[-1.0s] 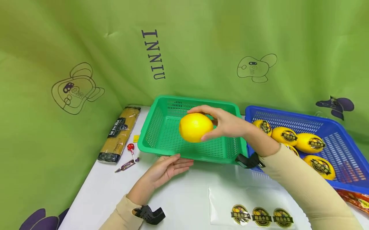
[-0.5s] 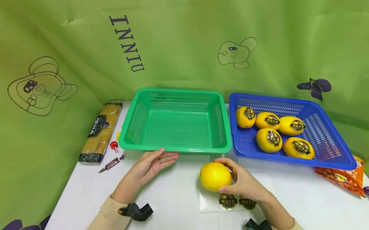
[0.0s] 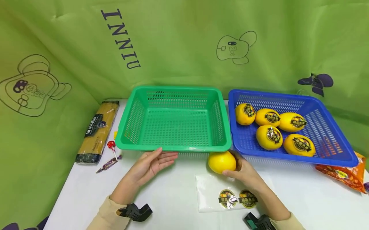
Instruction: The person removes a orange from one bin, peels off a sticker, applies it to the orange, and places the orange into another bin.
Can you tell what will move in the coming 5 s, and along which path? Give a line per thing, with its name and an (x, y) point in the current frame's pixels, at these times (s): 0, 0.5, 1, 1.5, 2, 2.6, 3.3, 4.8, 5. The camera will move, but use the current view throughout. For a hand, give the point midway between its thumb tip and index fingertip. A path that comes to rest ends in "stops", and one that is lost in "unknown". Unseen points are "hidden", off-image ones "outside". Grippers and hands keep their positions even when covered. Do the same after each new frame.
yellow orange fruit: (222, 162) (223, 162) (223, 161) (223, 161) (223, 161) (223, 161) (223, 161) (251, 122) (249, 131)
round black and gold sticker: (228, 199) (228, 199) (228, 199) (226, 199) (224, 189) (225, 163) (223, 164) (254, 119) (254, 130)
left hand: (167, 152) (207, 188) (222, 197) (220, 196) (220, 191) (217, 168) (221, 164) (252, 119) (252, 128)
right hand: (225, 160) (226, 160) (236, 188) (231, 197) (231, 188) (233, 167) (227, 163) (285, 161) (285, 162)

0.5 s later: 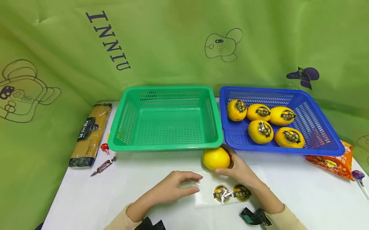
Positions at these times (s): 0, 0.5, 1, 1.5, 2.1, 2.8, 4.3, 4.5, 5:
yellow orange fruit: (216, 158) (216, 157) (216, 157) (216, 157) (216, 157) (216, 157) (241, 118) (240, 127) (238, 135)
round black and gold sticker: (222, 194) (222, 194) (220, 194) (217, 185) (218, 159) (216, 160) (244, 115) (245, 126) (243, 135)
left hand: (200, 184) (216, 193) (214, 192) (214, 186) (210, 165) (213, 160) (242, 115) (243, 124) (243, 133)
right hand: (219, 157) (229, 183) (225, 192) (224, 183) (226, 162) (220, 159) (275, 154) stops

